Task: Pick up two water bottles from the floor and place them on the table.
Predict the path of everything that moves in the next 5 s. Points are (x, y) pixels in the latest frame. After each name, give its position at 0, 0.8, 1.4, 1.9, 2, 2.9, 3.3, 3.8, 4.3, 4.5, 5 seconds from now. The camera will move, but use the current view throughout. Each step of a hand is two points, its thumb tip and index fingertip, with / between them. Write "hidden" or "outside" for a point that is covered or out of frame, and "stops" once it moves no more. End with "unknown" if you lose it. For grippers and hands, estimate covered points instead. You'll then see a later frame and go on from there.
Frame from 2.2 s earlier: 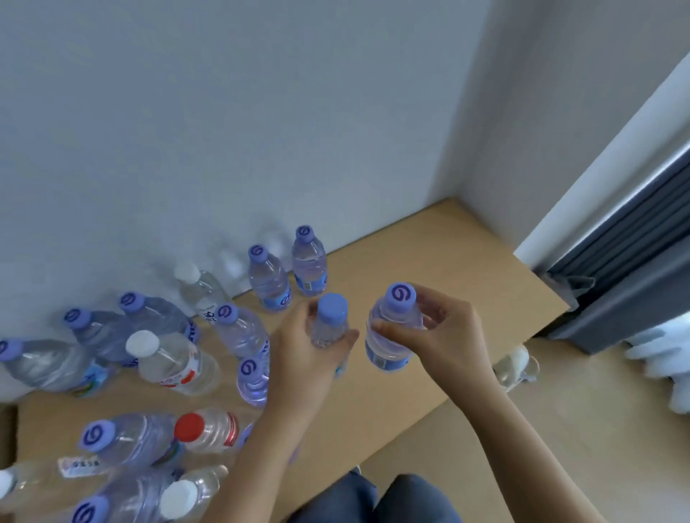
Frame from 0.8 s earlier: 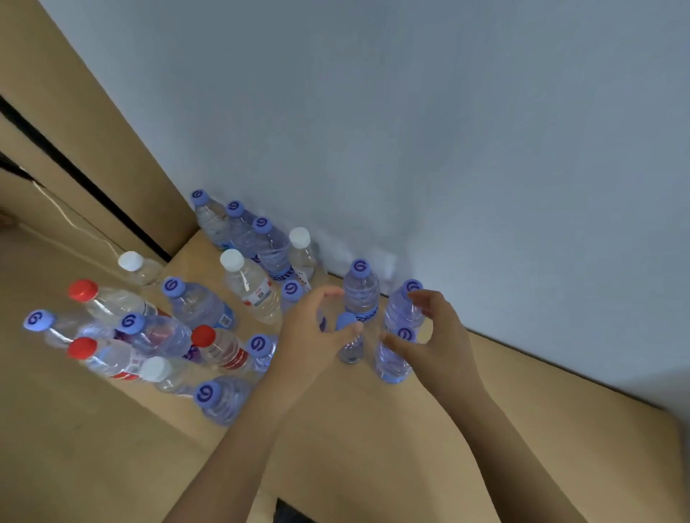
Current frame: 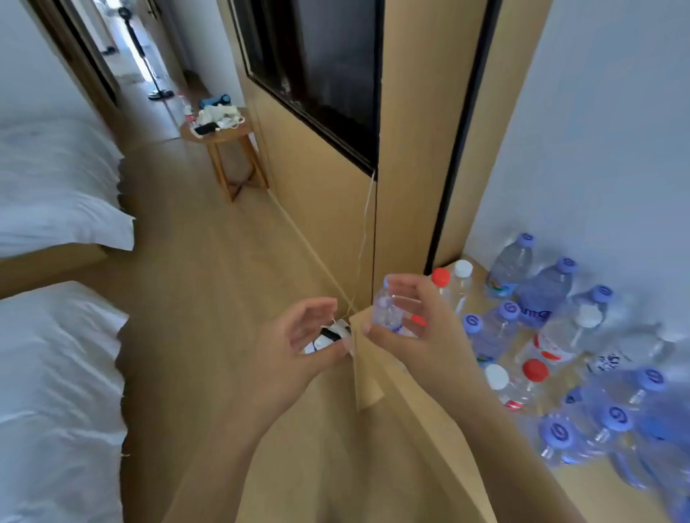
left hand: (356, 350)/(339, 306) (157, 204)/(146, 191) (101, 142)/(93, 134) (88, 106)/(82, 100) (93, 100)/(88, 94) (96, 55)/(94, 50) (111, 48)/(110, 45) (120, 37)/(118, 33) (119, 26)/(118, 23) (124, 27)/(122, 23) (136, 21)/(136, 19)
right hand: (364, 327)/(382, 285) (160, 194)/(166, 172) (115, 134)/(119, 120) (107, 103)/(111, 93) (111, 97)/(115, 87) (109, 56)/(113, 49) (122, 49)/(127, 44) (132, 37)/(136, 32) (131, 28)/(136, 24) (137, 28)/(140, 24) (147, 22)/(151, 20)

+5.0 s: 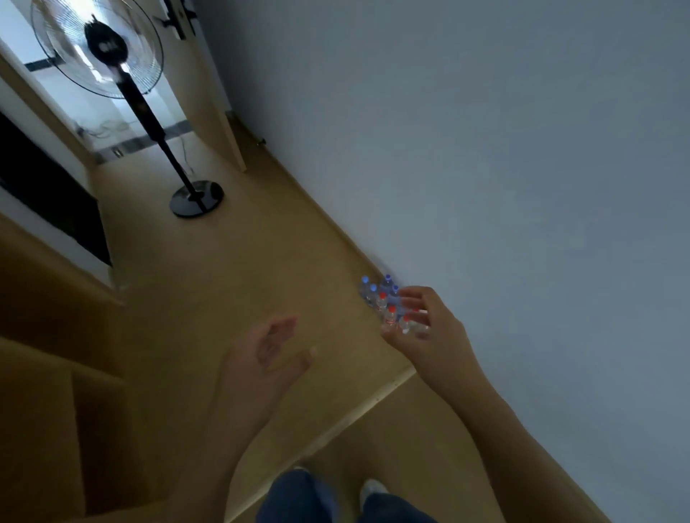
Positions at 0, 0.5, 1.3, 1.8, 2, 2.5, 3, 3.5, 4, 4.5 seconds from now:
small ribbed bottle with plain blue cap: (365, 289) (365, 289) (365, 289) (365, 289) (365, 289) (365, 289) (365, 289) (365, 286) (356, 258) (363, 208)
small bottle with plain blue cap and pale blue print: (373, 297) (373, 297) (373, 297) (373, 297) (373, 297) (373, 297) (373, 297) (374, 296) (359, 275) (359, 237)
left hand: (316, 352)/(302, 318) (272, 205)/(273, 186) (331, 173)/(338, 162) (332, 194)/(341, 184) (337, 212)/(345, 204) (353, 267)/(359, 260) (364, 286)/(372, 278) (364, 289)/(370, 284) (353, 261)/(360, 257) (355, 208)/(372, 200)
right hand: (380, 326)/(395, 291) (324, 217)/(343, 202) (354, 180)/(370, 173) (351, 197)/(366, 196) (353, 219)/(367, 221) (364, 273)/(375, 274) (366, 287)/(377, 287) (366, 290)/(375, 289) (352, 266)/(363, 266) (351, 216)/(365, 223)

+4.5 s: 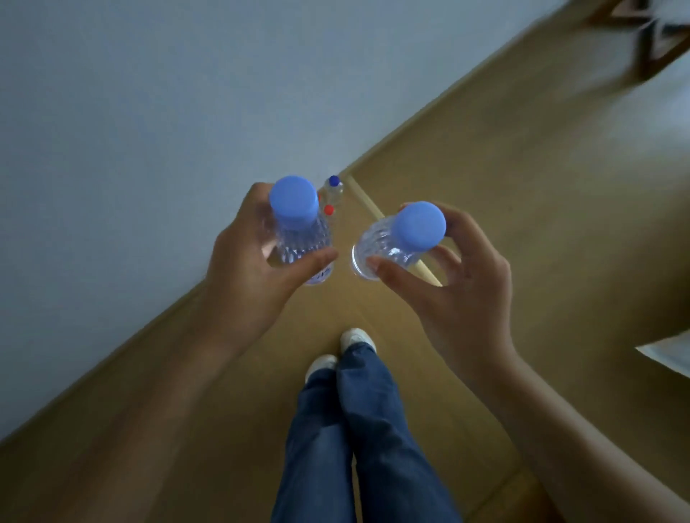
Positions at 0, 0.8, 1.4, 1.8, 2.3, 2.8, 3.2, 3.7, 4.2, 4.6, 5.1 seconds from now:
small ribbed bottle with plain blue cap: (302, 232) hidden hidden hidden hidden outside outside outside outside outside outside
small bottle with plain blue cap and pale blue print: (395, 242) hidden hidden hidden hidden outside outside outside outside outside outside

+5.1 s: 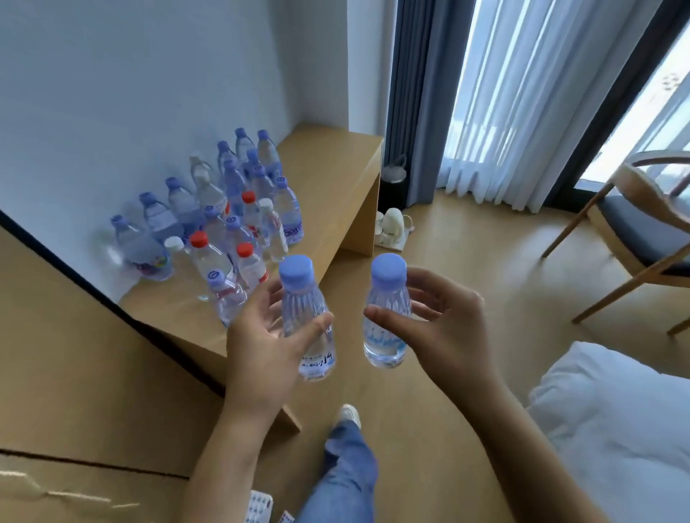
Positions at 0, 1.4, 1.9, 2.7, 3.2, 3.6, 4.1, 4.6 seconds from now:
small ribbed bottle with plain blue cap: (306, 318) (279, 158) (279, 169) (290, 124) hidden hidden hidden hidden
small bottle with plain blue cap and pale blue print: (387, 312) (292, 137) (291, 154) (299, 118) hidden hidden hidden hidden
left hand: (331, 317)/(306, 278) (289, 161)/(275, 158) (286, 169)/(273, 168) (255, 124)/(231, 117) (263, 311)/(235, 324) outside unknown
right hand: (366, 312)/(380, 272) (290, 146)/(282, 139) (292, 161)/(286, 154) (264, 125)/(249, 110) (256, 289)/(216, 277) outside unknown

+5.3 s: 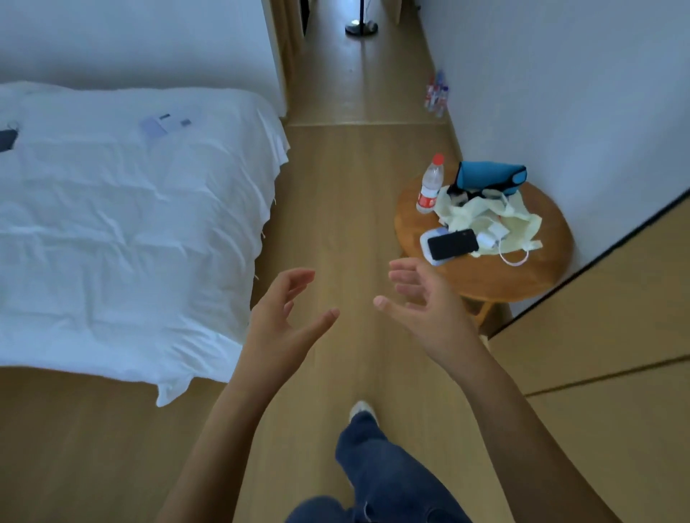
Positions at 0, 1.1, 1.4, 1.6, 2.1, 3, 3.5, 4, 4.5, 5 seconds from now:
left hand: (338, 309)/(320, 274) (358, 22)/(353, 7) outside outside outside outside outside (429, 13)/(435, 11) (427, 73)/(433, 70) (427, 89)/(433, 85)
right hand: (372, 298)/(385, 263) (375, 18)/(385, 9) outside outside outside outside outside (435, 16)/(442, 20) (430, 77)/(435, 81) (427, 90)/(433, 90)

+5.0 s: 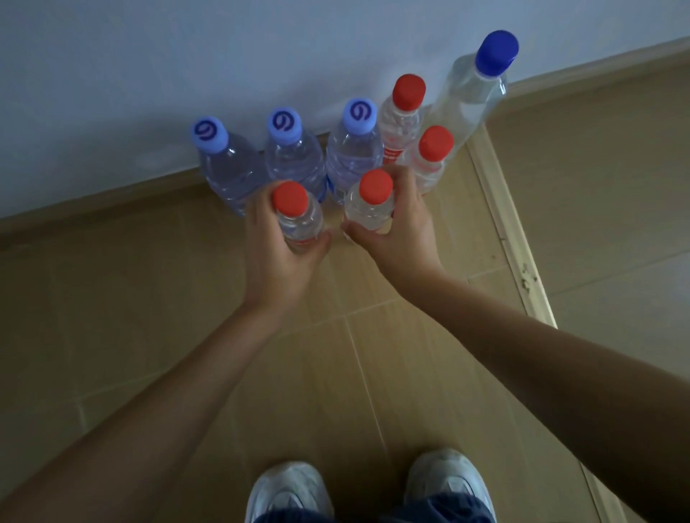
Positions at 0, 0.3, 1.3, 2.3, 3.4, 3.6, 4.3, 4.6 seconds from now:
small bottle with red cap and red label: (369, 203) (380, 215) hidden hidden hidden hidden hidden hidden

